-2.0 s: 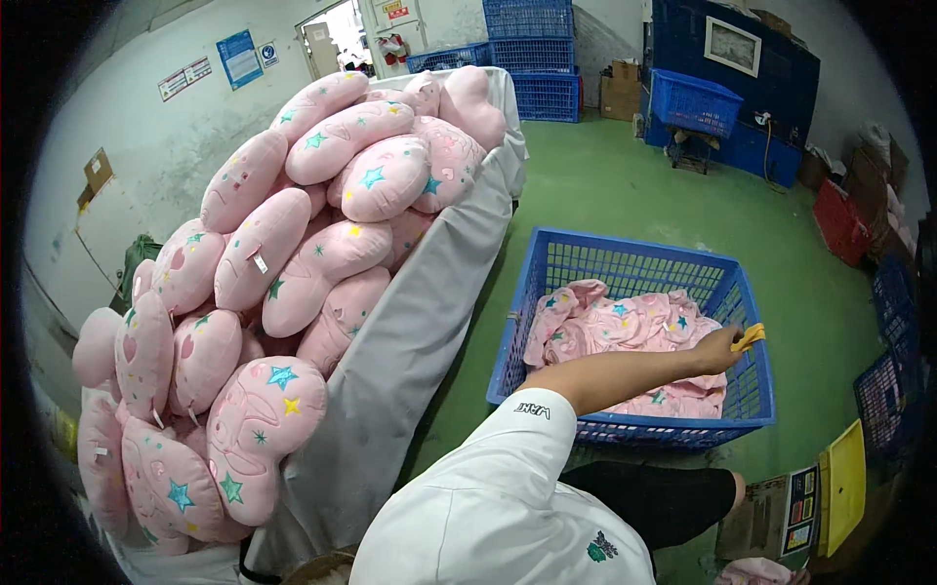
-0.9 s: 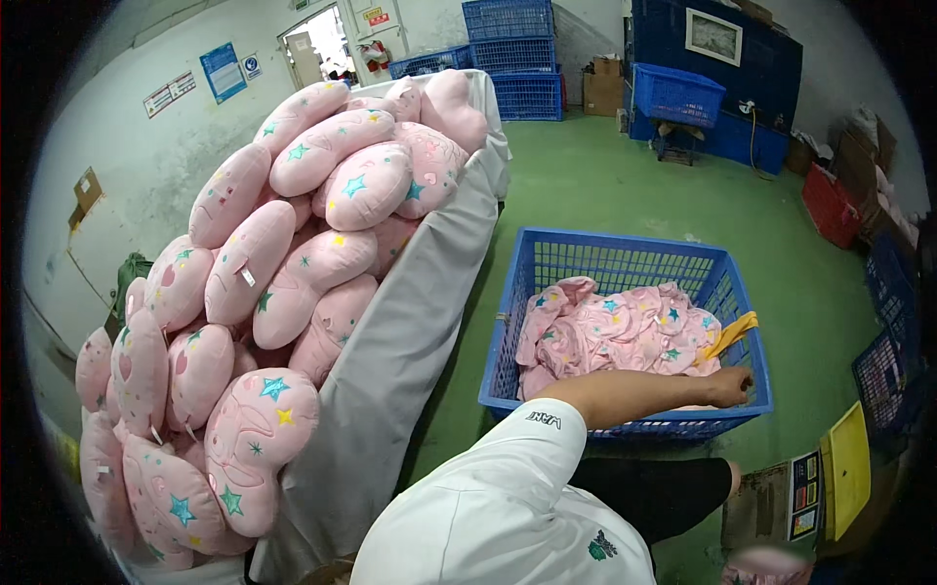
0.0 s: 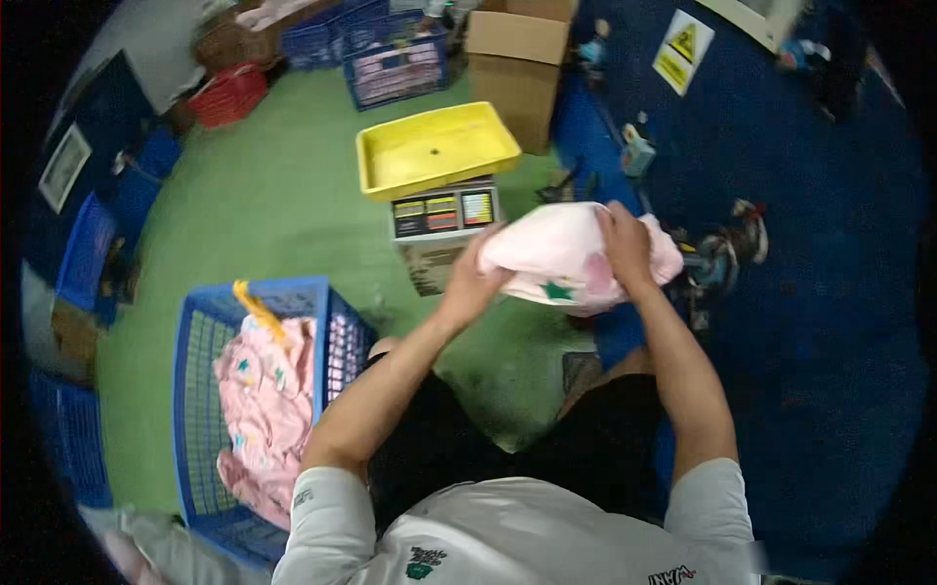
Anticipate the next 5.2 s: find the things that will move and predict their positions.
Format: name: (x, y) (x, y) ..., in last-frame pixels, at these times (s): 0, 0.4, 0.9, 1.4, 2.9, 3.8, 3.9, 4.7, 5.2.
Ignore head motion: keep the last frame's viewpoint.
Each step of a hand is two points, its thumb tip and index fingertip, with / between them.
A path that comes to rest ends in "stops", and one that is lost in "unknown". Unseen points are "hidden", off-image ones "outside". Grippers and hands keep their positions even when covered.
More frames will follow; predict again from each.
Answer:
pink heart-shaped plush pillow: (571, 257) (573, 270) (573, 264) (573, 254) (538, 234) (509, 289) (510, 295) (500, 254) (527, 227)
left hand: (515, 273)/(496, 227) (502, 276)/(482, 225) (501, 260)/(481, 214) (503, 259)/(476, 219) (463, 223)/(443, 184) (453, 376)/(433, 333) (458, 382)/(438, 340) (422, 297)/(393, 263) (510, 271)/(508, 262)
right hand: (598, 215)/(605, 222) (560, 211)/(572, 218) (606, 218)/(617, 223) (620, 210)/(639, 208) (622, 210)/(634, 214) (541, 241)/(567, 234) (533, 247)/(558, 234) (570, 203)/(588, 219) (620, 192)/(620, 216)

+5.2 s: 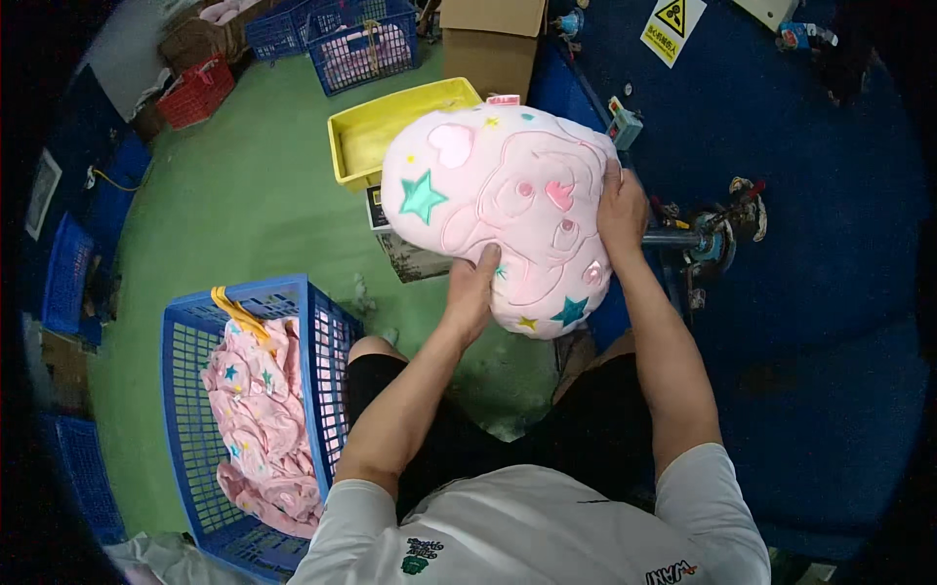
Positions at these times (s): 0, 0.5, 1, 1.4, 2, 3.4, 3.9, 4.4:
pink heart-shaped plush pillow: (515, 209) (557, 158) (560, 139) (528, 141) (518, 200) (410, 138) (408, 124) (408, 124)
left hand: (499, 256)/(495, 246) (536, 168)/(525, 153) (545, 154)/(527, 143) (499, 176)/(481, 159) (516, 251)/(504, 236) (378, 137)/(390, 145) (419, 304)/(423, 307) (459, 354)/(452, 349)
right hand: (611, 168)/(610, 192) (638, 175)/(632, 186) (637, 178)/(633, 179) (615, 177)/(613, 181) (610, 181)/(616, 197) (500, 245)/(515, 247) (500, 242)/(513, 245) (505, 241)/(516, 239)

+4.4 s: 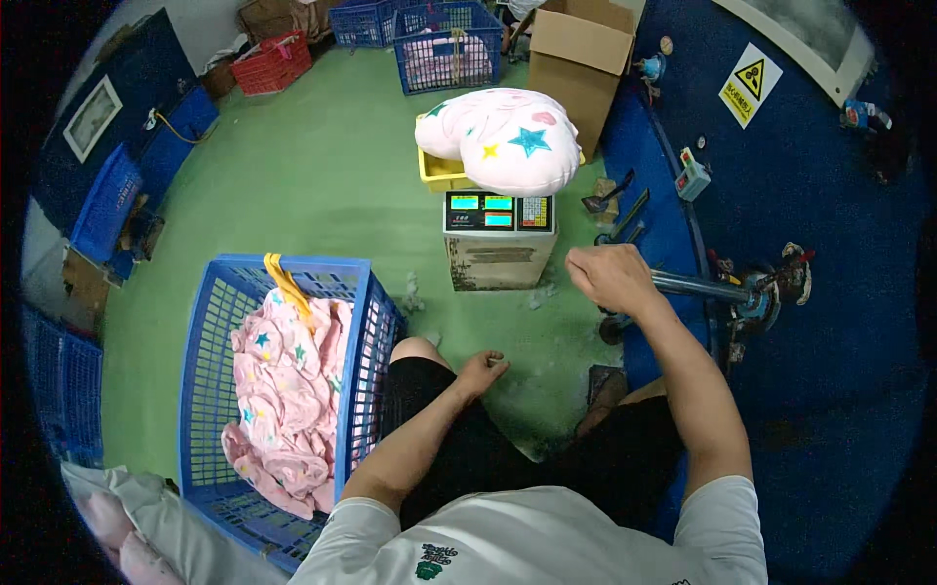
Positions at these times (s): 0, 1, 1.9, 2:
pink heart-shaped plush pillow: (501, 139) (514, 137) (524, 129) (524, 128)
left hand: (501, 369)/(494, 363) (487, 164)/(484, 174) (520, 166)/(518, 176) (529, 165)/(528, 175)

